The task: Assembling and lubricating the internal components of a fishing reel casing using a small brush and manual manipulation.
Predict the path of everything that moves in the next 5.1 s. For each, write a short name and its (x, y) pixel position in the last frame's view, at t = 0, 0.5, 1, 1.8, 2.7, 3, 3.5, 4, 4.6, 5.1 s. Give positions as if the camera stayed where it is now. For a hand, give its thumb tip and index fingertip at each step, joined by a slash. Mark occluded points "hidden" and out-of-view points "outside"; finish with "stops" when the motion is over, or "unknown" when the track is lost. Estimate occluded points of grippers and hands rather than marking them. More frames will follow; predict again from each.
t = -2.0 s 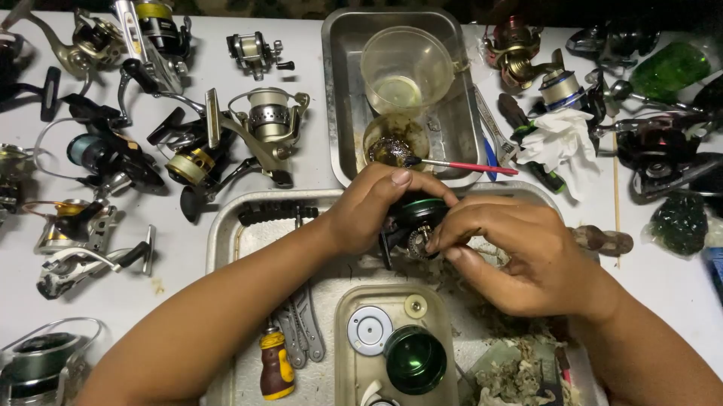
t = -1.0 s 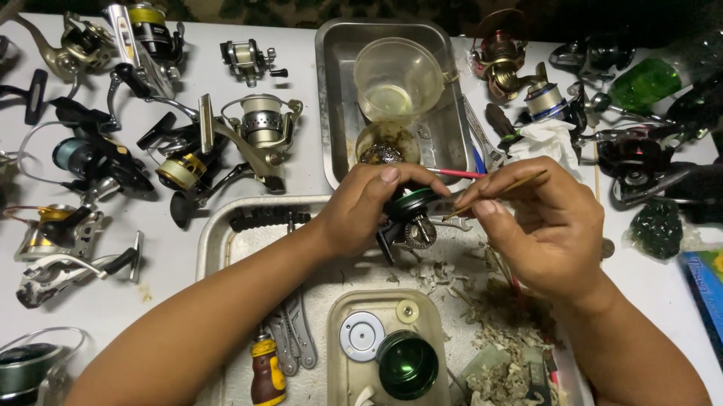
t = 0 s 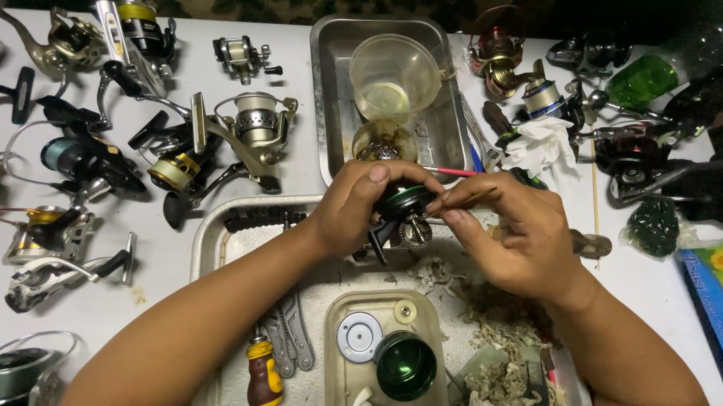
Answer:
short thin wooden stick: (458, 202) (461, 202) (454, 206) (459, 193) (467, 185) (467, 189) (464, 198) (470, 197) (465, 199) (475, 199)
left hand: (386, 170)/(437, 190) (383, 164)/(437, 189) (385, 167)/(435, 187) (385, 164)/(434, 179) (386, 169)/(435, 181) (387, 168)/(433, 180) (378, 163)/(427, 174) (376, 176)/(424, 181) (380, 183)/(427, 187) (386, 196)/(433, 192)
right hand: (447, 216)/(445, 199) (447, 218)/(443, 203) (447, 218)/(443, 205) (447, 210)/(443, 194) (452, 203)/(451, 185) (452, 209)/(451, 191) (449, 217)/(445, 199) (452, 214)/(452, 197) (450, 215)/(448, 197) (458, 216)/(459, 201)

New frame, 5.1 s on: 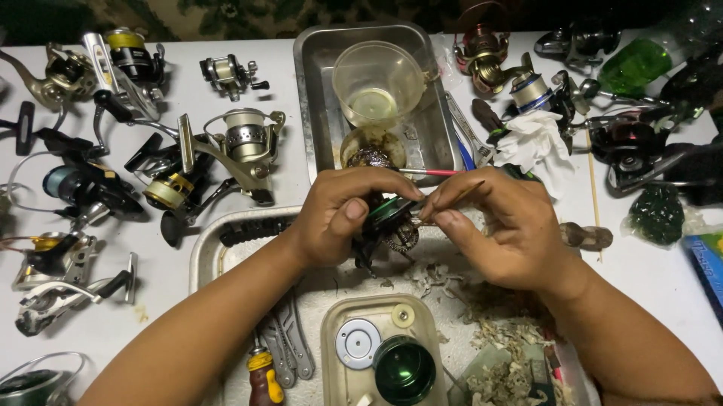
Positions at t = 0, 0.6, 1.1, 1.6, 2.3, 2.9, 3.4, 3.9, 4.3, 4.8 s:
black and green fishing reel with exposed gear: (391, 223) (386, 220) (373, 196) (371, 190) (373, 191) (373, 193) (372, 193) (371, 193) (371, 196) (379, 211)
short thin wooden stick: (454, 200) (464, 189) (480, 173) (434, 250) (433, 231) (437, 231) (438, 231) (438, 228) (472, 208) (446, 204)
left hand: (361, 204)/(414, 196) (355, 200)/(411, 193) (338, 168)/(392, 167) (324, 157)/(379, 156) (326, 159)/(381, 159) (329, 160)/(384, 163) (331, 161)/(385, 162) (329, 161)/(384, 163) (331, 166)/(387, 164) (344, 177)/(403, 184)
right hand: (439, 217)/(439, 203) (447, 209)/(450, 193) (465, 195)/(467, 178) (427, 266)/(424, 261) (428, 235)/(430, 234) (427, 236)/(435, 235) (424, 244)/(433, 245) (424, 241)/(433, 239) (460, 218)/(453, 210) (427, 215)/(422, 203)

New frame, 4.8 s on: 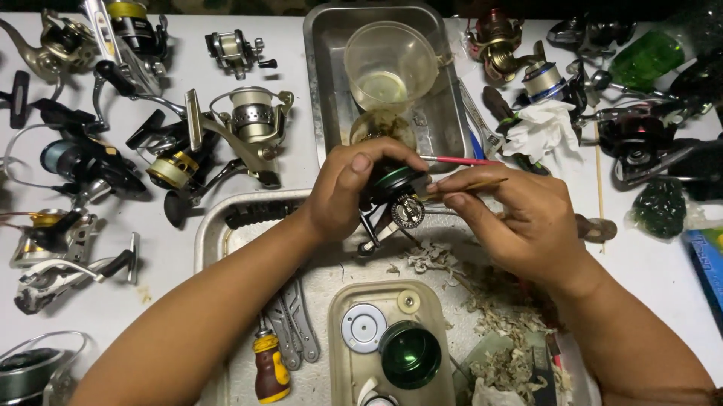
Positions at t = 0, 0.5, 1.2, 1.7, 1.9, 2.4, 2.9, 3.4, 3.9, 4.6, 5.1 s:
black and green fishing reel with exposed gear: (396, 194) (397, 201) (397, 200) (397, 198) (397, 199) (397, 200) (399, 194) (387, 170) (392, 179) (405, 199) (404, 199)
short thin wooden stick: (465, 188) (455, 195) (457, 194) (459, 202) (462, 199) (464, 198) (466, 196) hidden hidden (489, 181) (468, 197)
left hand: (364, 157)/(420, 169) (372, 160)/(425, 174) (376, 165)/(423, 172) (376, 167)/(424, 170) (376, 169)/(424, 169) (372, 170)/(423, 171) (375, 169)/(422, 163) (357, 143)/(404, 131) (359, 153)/(416, 143) (381, 168)/(433, 170) (378, 166)/(432, 169)
right hand: (445, 199)/(441, 187) (442, 202)/(437, 193) (443, 201)/(441, 196) (445, 209)/(439, 201) (445, 208)/(445, 201) (445, 204)/(446, 197) (446, 204)/(448, 196) (426, 279)/(415, 280) (402, 273)/(409, 265) (468, 196)/(463, 186) (454, 203)/(446, 202)

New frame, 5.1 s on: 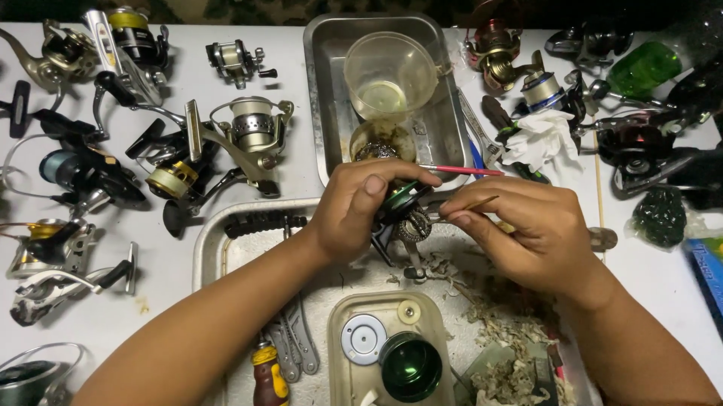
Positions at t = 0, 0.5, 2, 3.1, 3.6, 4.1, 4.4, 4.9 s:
short thin wooden stick: (468, 209) (464, 208) (470, 208) (471, 228) (476, 228) (470, 230) (480, 227) (474, 233)
left hand: (378, 178)/(431, 181) (378, 180)/(430, 180) (370, 183)/(427, 182) (361, 202)/(421, 194) (360, 201)/(421, 194) (356, 204)/(418, 196) (353, 203)/(417, 198) (354, 197)/(412, 194)
right hand: (453, 215)/(445, 214) (451, 211)/(445, 211) (451, 217)/(446, 212) (450, 233)/(446, 226) (461, 233)/(450, 228) (454, 237)/(444, 231) (466, 233)/(448, 231) (462, 238)/(448, 235)

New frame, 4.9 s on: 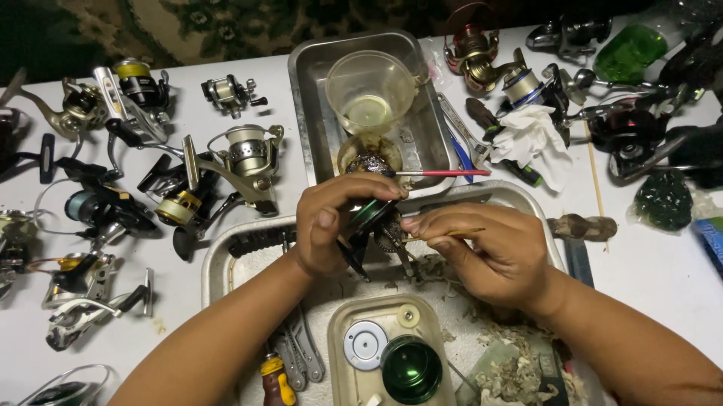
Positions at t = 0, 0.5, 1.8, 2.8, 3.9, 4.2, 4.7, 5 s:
black and green fishing reel with exposed gear: (375, 223) (351, 179) (379, 205) (390, 215) (384, 208) (386, 207) (382, 202) (371, 188)
short thin wooden stick: (444, 235) (425, 227) (466, 174) (443, 202) (438, 204) (440, 199) (464, 168) (455, 213)
left hand: (326, 211)/(389, 202) (306, 165)/(347, 144) (348, 183)/(398, 173) (364, 194)/(412, 187) (363, 192)/(402, 176) (362, 193)/(403, 176) (355, 187)/(394, 170) (339, 172)/(383, 159)
right hand: (432, 240)/(421, 238) (424, 229)/(412, 237) (466, 176)/(448, 181) (432, 208)/(426, 209) (428, 206)/(424, 208) (429, 206)/(426, 206) (460, 174)/(448, 172) (438, 228)/(431, 232)

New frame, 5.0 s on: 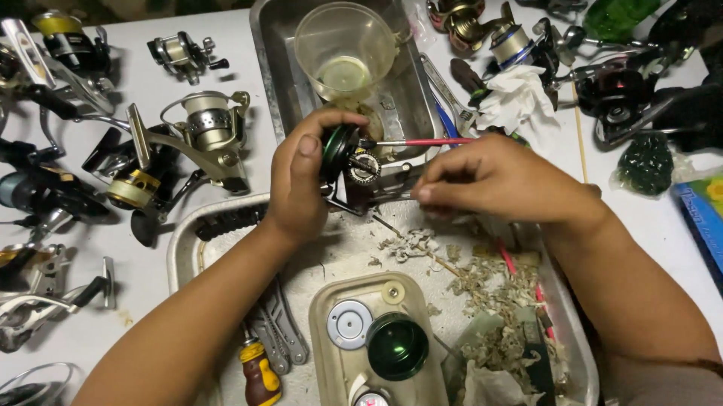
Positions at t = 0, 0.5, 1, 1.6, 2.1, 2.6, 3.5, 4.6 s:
black and green fishing reel with exposed gear: (349, 159) (345, 158) (339, 159) (331, 155) (347, 166) (368, 193) (374, 199) (374, 201)
short thin wooden stick: (441, 184) (417, 202) (411, 208) (400, 197) (419, 170) (427, 161) (456, 158) (417, 196)
left hand: (311, 140)/(361, 125) (302, 140)/(356, 124) (297, 141)/(354, 124) (280, 134)/(341, 115) (303, 142)/(364, 126) (332, 171)/(395, 158) (348, 173)/(402, 165) (352, 175)/(400, 164)
right hand: (423, 200)/(416, 205) (400, 225)/(396, 221) (395, 224)/(401, 222) (396, 212)/(397, 212) (411, 171)/(405, 185) (427, 156)/(413, 169) (433, 171)/(434, 161) (402, 202)/(403, 196)

